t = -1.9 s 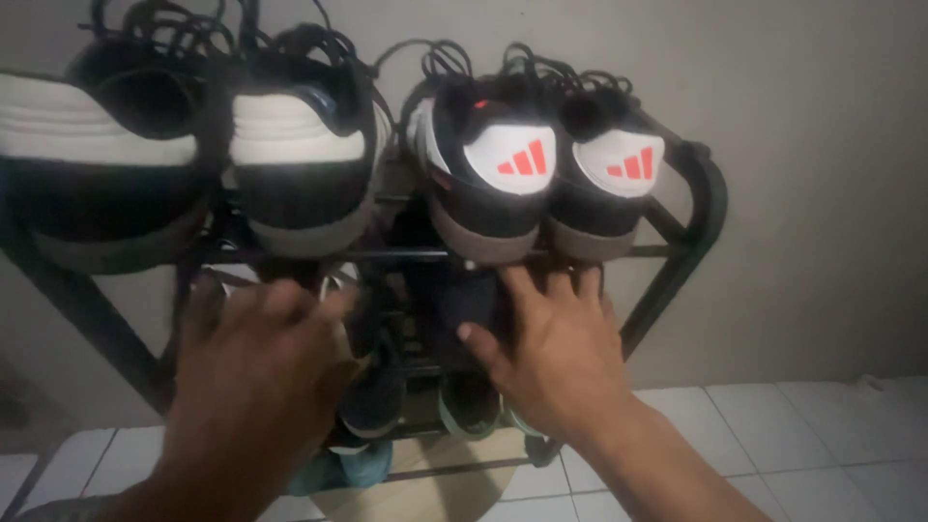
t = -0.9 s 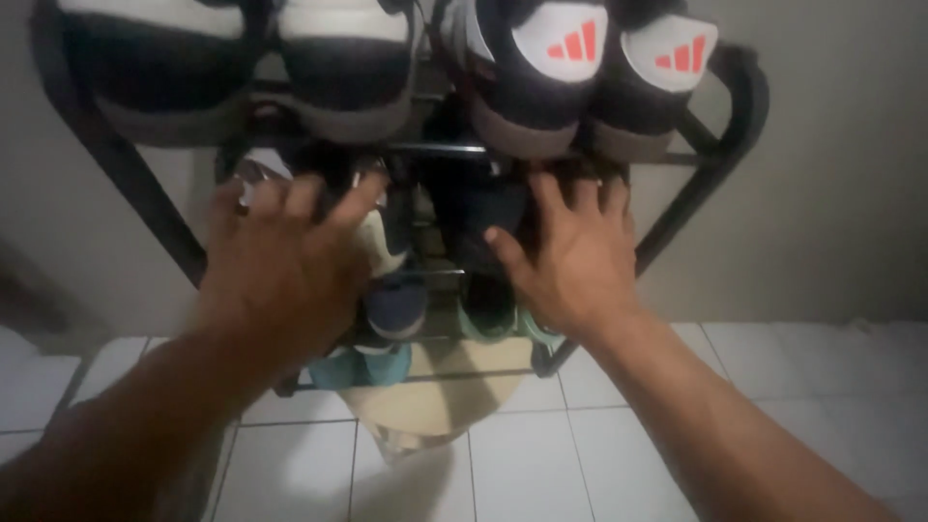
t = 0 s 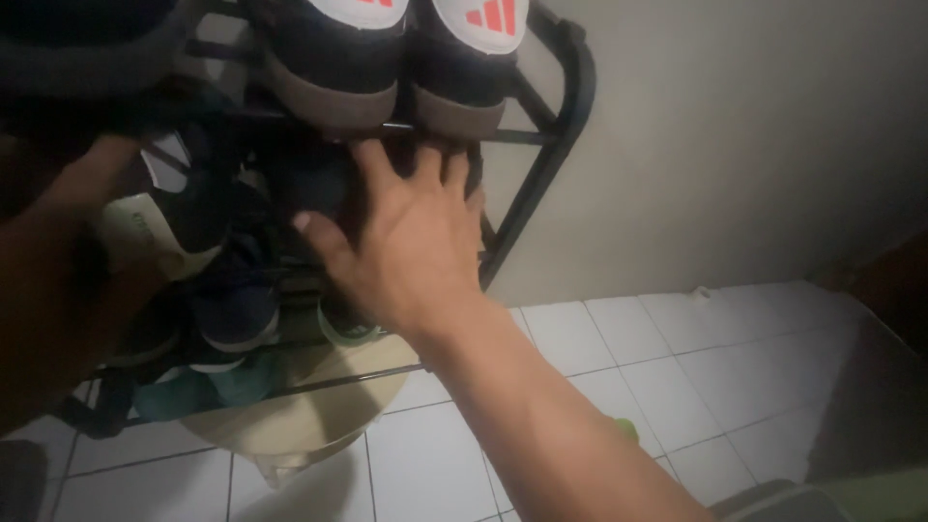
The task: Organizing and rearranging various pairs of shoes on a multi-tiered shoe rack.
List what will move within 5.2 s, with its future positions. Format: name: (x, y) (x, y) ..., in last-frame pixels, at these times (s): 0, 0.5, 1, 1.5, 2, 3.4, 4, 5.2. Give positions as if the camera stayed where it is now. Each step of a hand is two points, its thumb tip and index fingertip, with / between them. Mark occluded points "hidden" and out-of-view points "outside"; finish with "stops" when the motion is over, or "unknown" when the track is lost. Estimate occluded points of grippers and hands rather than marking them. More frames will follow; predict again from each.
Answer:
navy shoe with neon yellow stripe: (138, 336) (138, 336) (138, 336) (138, 336) (138, 336) hidden hidden (68, 340)
navy shoe with neon yellow stripe: (236, 307) (236, 307) (236, 307) (236, 307) (236, 307) hidden (228, 301) (210, 343)
black and mint Adidas shoe: (345, 319) (345, 319) (345, 319) (345, 319) (345, 319) (336, 299) (323, 310) (320, 319)
black and mint Adidas shoe: (373, 285) (373, 285) (373, 285) (373, 285) (373, 285) (359, 291) (325, 302) (318, 311)
left hand: (189, 261)/(178, 182) (187, 280)/(142, 170) (218, 385)/(200, 293) unknown
right hand: (322, 217)/(361, 140) (350, 238)/(368, 159) (349, 328)/(353, 295) (345, 335)/(369, 254) (353, 330)/(369, 265) (343, 325)/(355, 273) (344, 335)/(344, 306) (338, 357)/(348, 338)

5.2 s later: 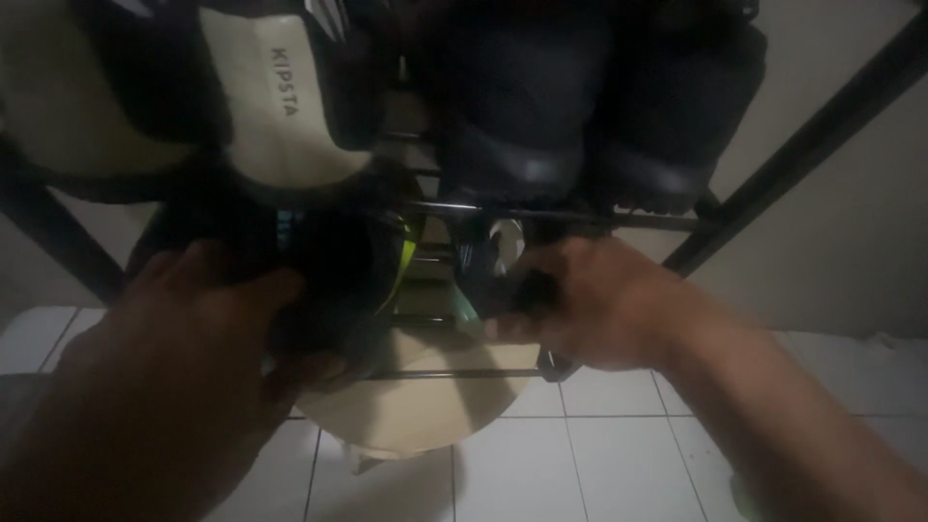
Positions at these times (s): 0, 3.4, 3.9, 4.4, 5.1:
navy shoe with neon yellow stripe: (196, 254) hidden (167, 398) (144, 513) outside
navy shoe with neon yellow stripe: (345, 290) hidden (347, 416) outside outside
black and mint Adidas shoe: (489, 276) (466, 345) (480, 362) (508, 425) (408, 466)
black and mint Adidas shoe: (563, 246) (548, 310) (569, 337) (609, 400) (540, 447)
right hand: (497, 331)/(501, 309) (487, 462)/(494, 457) (486, 484)/(491, 464) outside outside

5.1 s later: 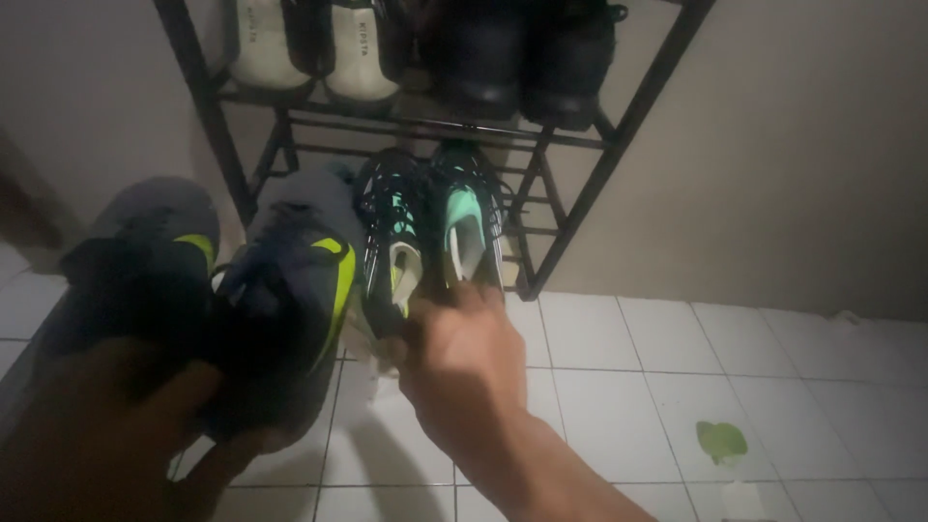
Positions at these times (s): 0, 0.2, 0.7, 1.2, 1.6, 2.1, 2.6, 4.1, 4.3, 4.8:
navy shoe with neon yellow stripe: (133, 283) (91, 298) (46, 280) (45, 234) (64, 191) (72, 186) (76, 181) (98, 161) (100, 150) (57, 121)
navy shoe with neon yellow stripe: (286, 304) (258, 316) (234, 304) (222, 265) (231, 225) (236, 218) (238, 215) (254, 216) (251, 207) (237, 189)
black and mint Adidas shoe: (392, 246) (367, 231) (348, 210) (329, 180) (335, 159) (331, 151) hidden (344, 157) stops
black and mint Adidas shoe: (467, 232) (445, 214) (435, 191) (401, 160) (399, 140) hidden hidden (397, 151) (395, 147) (379, 137)
left hand: (245, 443)/(225, 396) (205, 460)/(167, 418) (200, 462)/(164, 417) (207, 393)/(172, 352) (232, 340)/(184, 297) (234, 326)/(192, 284) (250, 317)/(197, 284) (231, 316)/(199, 287) (234, 292)/(218, 258) (225, 285)/(186, 246)
right hand: (399, 340)/(402, 344) (367, 324)/(382, 323) (346, 287)/(363, 282) (325, 236)/(353, 237) (328, 187)/(345, 176) (350, 148)/(347, 163) (349, 150)/(360, 167) (337, 204)/(332, 130) (340, 205)/(329, 126) (336, 214)/(342, 120)

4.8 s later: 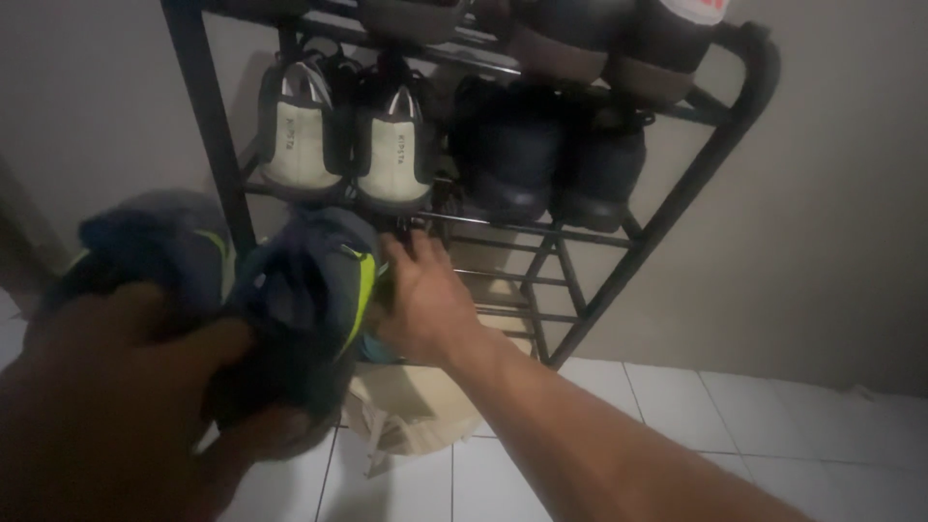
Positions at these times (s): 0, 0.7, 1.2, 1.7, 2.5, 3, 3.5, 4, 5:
navy shoe with neon yellow stripe: (142, 268) (324, 390) (433, 325) (494, 342) (558, 296) (545, 279) (526, 275) (541, 265) (526, 269)
navy shoe with neon yellow stripe: (297, 319) (486, 421) (590, 375) (704, 483) (654, 382) (616, 327) (596, 298) (607, 288) (588, 285)
black and mint Adidas shoe: (416, 232) (429, 264) stops
left hand: (280, 423)/(244, 379) outside/(452, 519) (553, 517)/(558, 440) (618, 437)/(577, 397) (595, 348)/(610, 304) (589, 326)/(608, 282) (560, 308)/(566, 278) (591, 291)/(586, 276) (538, 302)/(551, 271)
right hand: (380, 322)/(391, 232) (568, 415)/(562, 356) outside outside/(722, 500) (714, 455)/(670, 408) (644, 384)/(626, 337) (599, 325)/(602, 296) (624, 308)/(615, 271) (596, 336)/(611, 274)

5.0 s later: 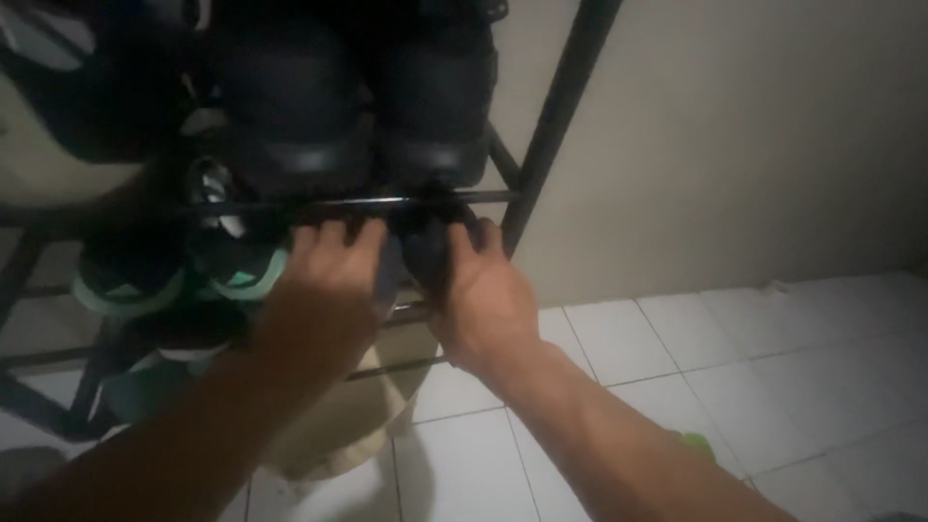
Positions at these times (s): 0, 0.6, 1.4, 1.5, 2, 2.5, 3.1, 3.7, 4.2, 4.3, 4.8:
navy shoe with neon yellow stripe: (355, 239) (343, 252) (316, 271) stops
navy shoe with neon yellow stripe: (435, 246) (434, 249) (396, 263) stops
black and mint Adidas shoe: (128, 268) (128, 268) (144, 289) (151, 283) (66, 267) (45, 305) (17, 306) (40, 306) (43, 303) (40, 305) (12, 300)
black and mint Adidas shoe: (235, 254) (235, 254) (236, 259) (251, 254) (225, 252) (194, 288) (181, 282) (195, 286) (197, 283) (191, 285) (168, 286)
left hand: (367, 282)/(370, 240) (361, 275)/(356, 239) (144, 329)/(107, 295) (161, 311)/(134, 295) (62, 320)/(65, 282) (64, 342)/(47, 307) (51, 353)/(4, 292) (86, 360)/(10, 257) (84, 353)/(23, 274) (81, 371)/outside (76, 352)/outside
right hand: (448, 310)/(456, 229) (443, 315)/(455, 236) (119, 328)/(164, 256) (152, 330)/(192, 247) (174, 269)/(198, 240) (129, 342)/(173, 264) (95, 336)/(163, 246) (108, 351)/(208, 256) (110, 355)/(222, 253) (115, 356)/(201, 247) (103, 358)/(149, 247)

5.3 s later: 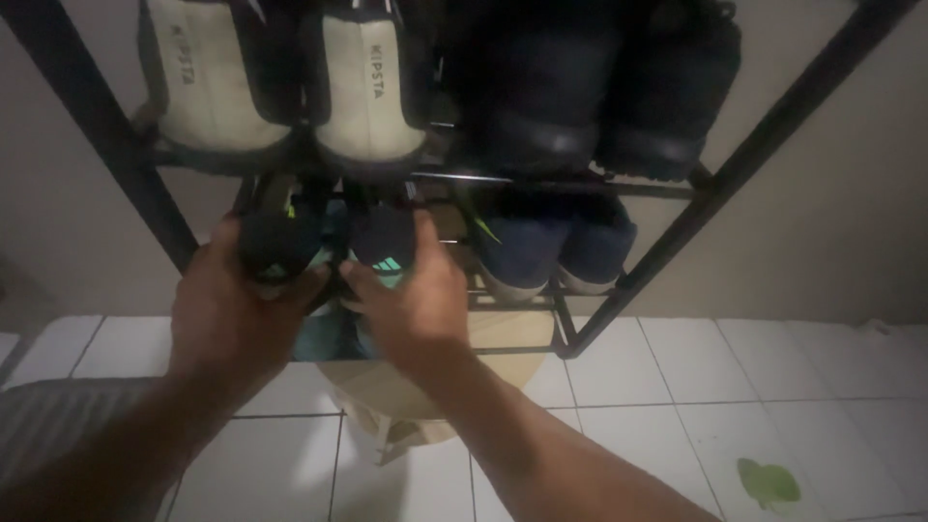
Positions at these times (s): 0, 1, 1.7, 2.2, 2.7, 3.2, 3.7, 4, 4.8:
black and mint Adidas shoe: (283, 244) (280, 248) (280, 206) (280, 206) (280, 206) (280, 206) (280, 206) (280, 206) hidden
black and mint Adidas shoe: (383, 242) (373, 251) (359, 240) stops
left hand: (317, 284)/(273, 224) (325, 286)/(292, 232) (235, 283)/(195, 197) (205, 94)/(222, 136) (329, 190)/(305, 205) (395, 288)/(339, 194) (380, 317)/(343, 185) (377, 317)/(333, 182) (346, 115)/outside
right hand: (351, 276)/(420, 216) (345, 297)/(386, 225) (468, 302)/(463, 223) (569, 64)/(548, 157) (574, 179)/(579, 203) (544, 276)/(568, 186) (539, 312)/(569, 204) (528, 321)/(555, 207) (507, 141)/outside

